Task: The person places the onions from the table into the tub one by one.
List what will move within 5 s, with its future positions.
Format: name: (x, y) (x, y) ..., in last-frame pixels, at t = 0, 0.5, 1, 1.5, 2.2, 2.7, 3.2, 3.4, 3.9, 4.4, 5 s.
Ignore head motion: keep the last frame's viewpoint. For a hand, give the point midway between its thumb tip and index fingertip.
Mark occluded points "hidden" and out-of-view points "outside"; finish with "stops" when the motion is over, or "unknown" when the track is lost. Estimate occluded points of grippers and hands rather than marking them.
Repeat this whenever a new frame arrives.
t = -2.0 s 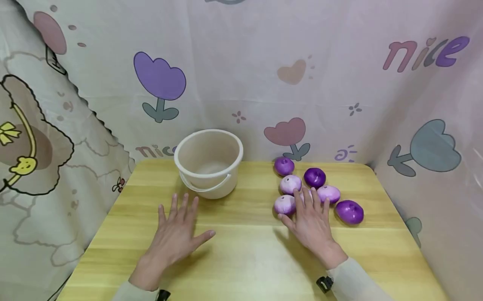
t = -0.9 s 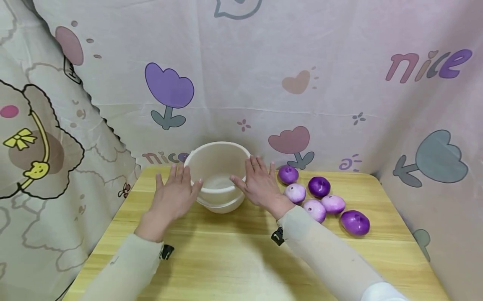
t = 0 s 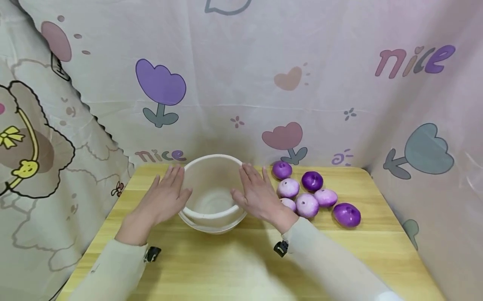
white plastic bucket: (214, 193) (214, 220) stops
purple onion: (346, 215) (346, 215) (346, 215) (346, 215) (346, 215) (345, 213) (349, 204) (350, 199) (343, 187) (327, 180) (306, 175)
left hand: (179, 176) (175, 204) (174, 199) stops
right hand: (232, 178) (235, 207) (234, 205) (265, 198) (341, 204) (344, 213) (348, 208) (347, 199) (341, 190) (326, 183) (305, 178)

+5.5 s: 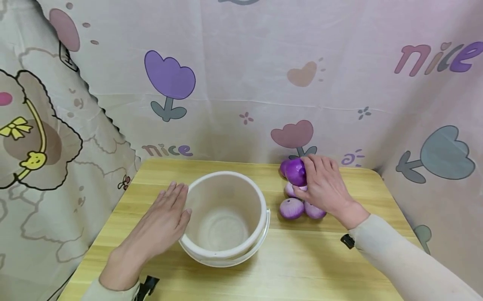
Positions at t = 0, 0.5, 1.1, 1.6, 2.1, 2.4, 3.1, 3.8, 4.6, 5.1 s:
purple onion: (297, 172) (261, 167) (229, 184) (224, 189) (224, 191) (224, 191) (209, 228) stops
right hand: (293, 175) (258, 169) (226, 185) (222, 191) (220, 189) (221, 188) (225, 188) (246, 176) (306, 195) (309, 205)

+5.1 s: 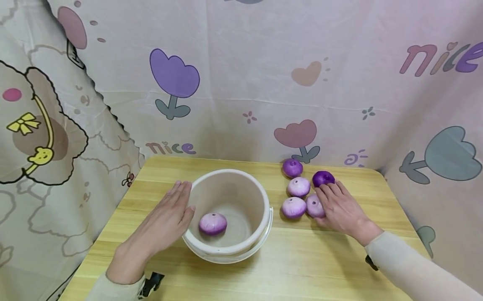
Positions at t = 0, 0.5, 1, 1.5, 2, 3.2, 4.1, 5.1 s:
purple onion: (316, 206) (317, 206) (320, 199) (316, 190) (306, 183) (257, 162) (230, 182) (225, 187)
right hand: (312, 204) (315, 207) (320, 201) (317, 193) (306, 186) (255, 166) (227, 183) (227, 186)

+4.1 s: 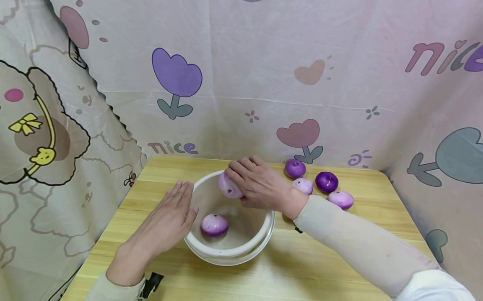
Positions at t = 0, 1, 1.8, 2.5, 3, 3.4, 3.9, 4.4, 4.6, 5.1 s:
purple onion: (232, 184) (226, 188) (234, 221) stops
purple onion: (296, 210) (296, 210) (296, 210) (296, 210) (296, 210) (294, 209) (298, 200) (302, 190) (301, 189) (298, 181)
right hand: (229, 184) (228, 187) (241, 173) (291, 183) (290, 209) (292, 211) (297, 201) (301, 193) (301, 189) (298, 183)

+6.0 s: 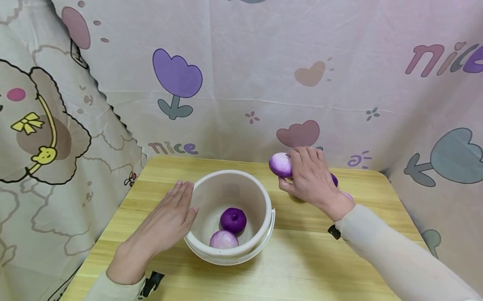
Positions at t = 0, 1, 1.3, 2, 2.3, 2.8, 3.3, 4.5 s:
purple onion: (281, 165) (233, 182) (232, 185) (213, 222) stops
right hand: (282, 165) (233, 183) (230, 187) (233, 186) (233, 186) (270, 166) (301, 176) (297, 189)

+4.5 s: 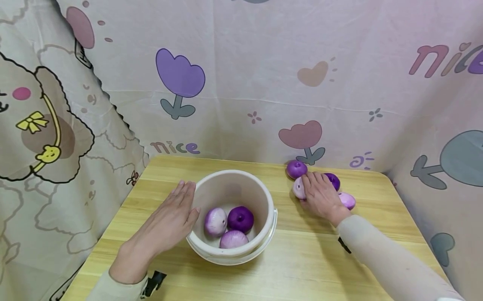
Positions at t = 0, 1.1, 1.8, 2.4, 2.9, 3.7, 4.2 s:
purple onion: (302, 188) (300, 179) (282, 168) (245, 175) (243, 183) (228, 214) (228, 214)
right hand: (299, 189) (298, 182) (282, 171) (242, 177) (239, 185) (245, 182) (279, 174)

